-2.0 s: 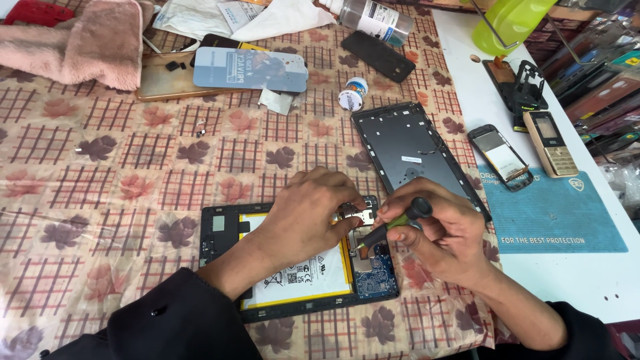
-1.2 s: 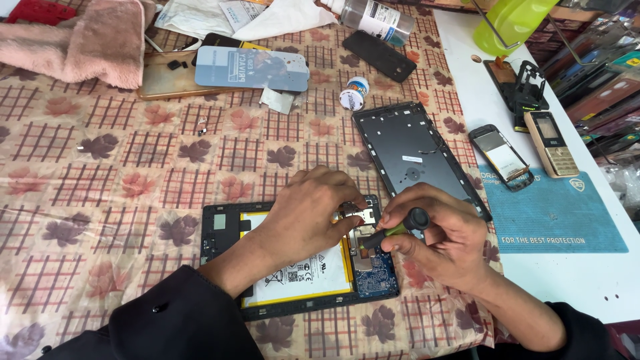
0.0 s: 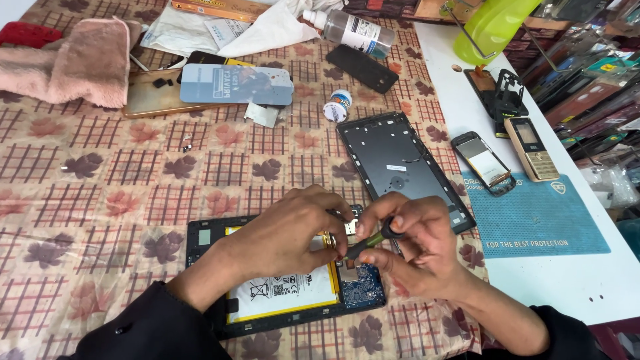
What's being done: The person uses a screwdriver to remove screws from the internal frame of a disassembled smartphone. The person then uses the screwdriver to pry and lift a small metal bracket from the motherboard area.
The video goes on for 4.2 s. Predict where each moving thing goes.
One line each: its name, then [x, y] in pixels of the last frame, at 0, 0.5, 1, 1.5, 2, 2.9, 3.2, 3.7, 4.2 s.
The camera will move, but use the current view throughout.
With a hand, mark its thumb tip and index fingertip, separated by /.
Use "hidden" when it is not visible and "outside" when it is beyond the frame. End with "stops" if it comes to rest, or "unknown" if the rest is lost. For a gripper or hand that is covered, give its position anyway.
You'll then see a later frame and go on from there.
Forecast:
black and green precision screwdriver: [371, 241] [374, 240] [381, 231] [403, 203] [386, 196] [346, 245] [331, 254] [332, 254] [332, 245]
left hand: [334, 260]/[336, 256] [332, 265]/[335, 257] [334, 269]/[338, 253] [336, 258]/[340, 239] [330, 244]/[341, 225] [327, 227]/[330, 217] [325, 229]/[329, 218] [323, 228]/[327, 220] [324, 228]/[321, 221]
right hand: [370, 255]/[396, 220] [378, 256]/[400, 222] [390, 238]/[414, 209] [409, 205]/[424, 165] [401, 212]/[390, 162] [354, 251]/[346, 236] [399, 282]/[345, 242] [371, 259]/[337, 239] [361, 258]/[345, 232]

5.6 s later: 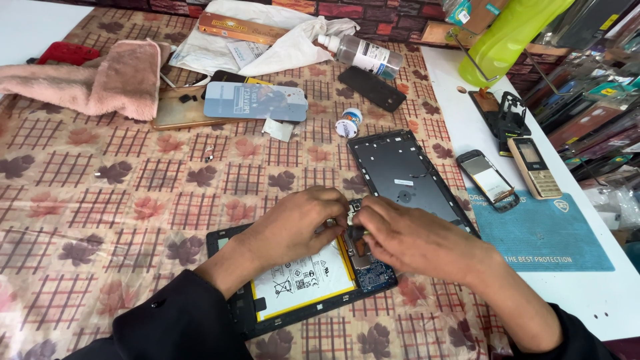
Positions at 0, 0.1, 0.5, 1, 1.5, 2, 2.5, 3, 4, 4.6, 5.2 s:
black and green precision screwdriver: [357, 232] [368, 229] [388, 230] [393, 232] [391, 215] [380, 215] [379, 216] [375, 228] [381, 221] [374, 221] [377, 215]
left hand: [341, 232]/[340, 223] [344, 232]/[342, 224] [342, 255]/[352, 246] [346, 259]/[355, 240] [354, 248]/[349, 243] [350, 247]/[350, 237] [348, 248]/[349, 237] [348, 247]/[348, 237] [348, 248]/[348, 239] [347, 246]/[346, 236] [344, 251]/[346, 247]
right hand: [373, 242]/[371, 221] [373, 240]/[370, 219] [392, 240]/[379, 210] [394, 238]/[377, 210] [394, 223]/[381, 206] [383, 222]/[378, 200] [381, 223]/[378, 201] [375, 240]/[381, 212] [377, 235]/[386, 209] [378, 231]/[374, 203] [381, 227]/[391, 193]

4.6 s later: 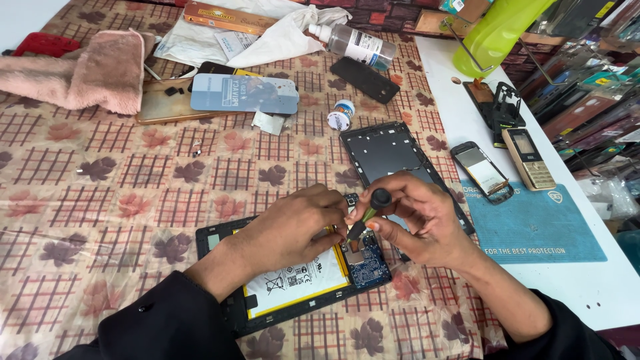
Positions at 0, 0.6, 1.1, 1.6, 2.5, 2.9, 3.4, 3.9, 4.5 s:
black and green precision screwdriver: [367, 216] [370, 211] [382, 208] [463, 158] [489, 131] [434, 170] [392, 187] [432, 158] [442, 143]
opened tablet with exposed battery and motherboard: [293, 264] [293, 264] [293, 264] [293, 264] [293, 264] [314, 264] [312, 265] [310, 273] [310, 276]
left hand: [340, 242]/[339, 232] [336, 247]/[338, 242] [344, 248]/[340, 242] [349, 257]/[367, 232] [370, 208]/[379, 187] [275, 298]/[309, 209] [309, 313]/[317, 213] [357, 298]/[349, 219] [346, 254]/[340, 231]
right hand: [371, 226]/[366, 198] [374, 223]/[384, 187] [385, 218]/[406, 183] [472, 157]/[520, 118] [498, 120]/[553, 97] [442, 155]/[466, 123] [400, 180]/[432, 161] [435, 143]/[463, 121] [432, 150]/[437, 116]

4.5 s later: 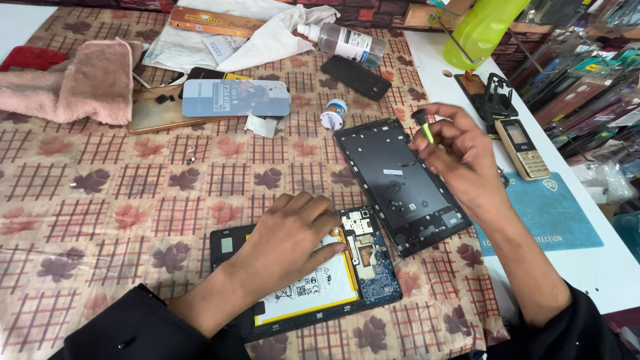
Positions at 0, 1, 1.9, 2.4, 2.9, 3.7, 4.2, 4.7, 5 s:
black and green precision screwdriver: [428, 135] [414, 163] [412, 163] [412, 165] [414, 165] [413, 164] [413, 192] [405, 193] [406, 195]
left hand: [339, 249]/[332, 227] [366, 311]/[348, 231] [362, 314]/[359, 219] [362, 317]/[353, 218] [360, 316]/[351, 221] [362, 309]/[350, 221] [362, 313]/[346, 219] [361, 289]/[346, 216] [360, 289]/[346, 216]
right hand: [418, 142]/[421, 108] [414, 152]/[408, 152] [412, 155]/[409, 150] [412, 156]/[408, 151] [413, 156]/[411, 153] [414, 156]/[411, 152] [413, 216]/[406, 204] stops

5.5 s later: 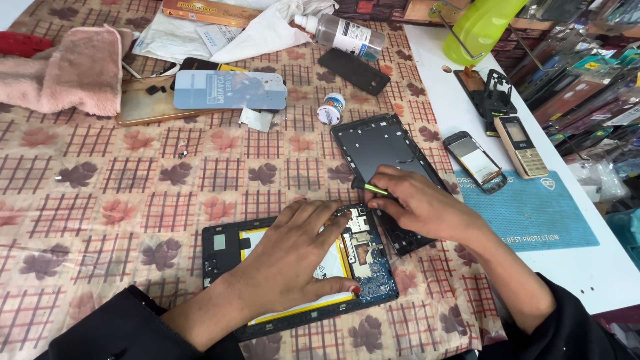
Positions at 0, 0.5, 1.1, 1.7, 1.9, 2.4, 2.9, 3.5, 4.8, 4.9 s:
black and green precision screwdriver: [378, 190] [377, 190] [392, 161] [390, 161] [387, 162] [389, 160] [387, 161] [389, 161] [391, 159] [387, 163]
right hand: [376, 205]/[367, 197] [373, 205]/[367, 198] [394, 167]/[398, 111] [386, 164]/[411, 121] [383, 165]/[406, 124] [385, 164]/[409, 122] [383, 165]/[407, 124] [384, 165]/[410, 125] [386, 162]/[412, 122] [382, 164]/[407, 124]

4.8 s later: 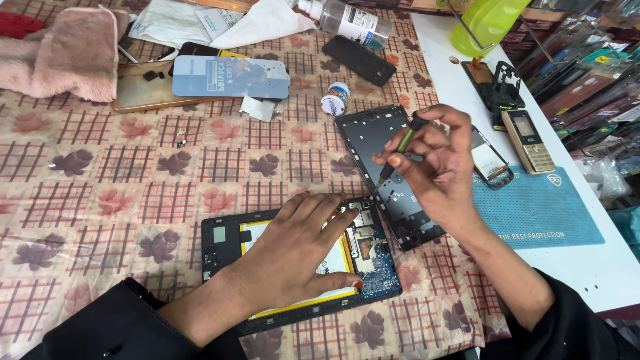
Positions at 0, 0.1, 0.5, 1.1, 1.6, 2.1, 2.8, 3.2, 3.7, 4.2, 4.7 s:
black and green precision screwdriver: [398, 154] [393, 158] [398, 154] [395, 157] [397, 159] [392, 161] [387, 158] [387, 157] [387, 162] stops
right hand: [393, 157]/[421, 115] [388, 159]/[416, 118] [393, 156]/[423, 114] [388, 163]/[419, 121] [386, 164]/[424, 120] [402, 169]/[410, 131] [385, 172]/[404, 133] [383, 173]/[403, 130] [393, 175]/[409, 141] [382, 178]/[417, 130] [389, 170]/[413, 128]

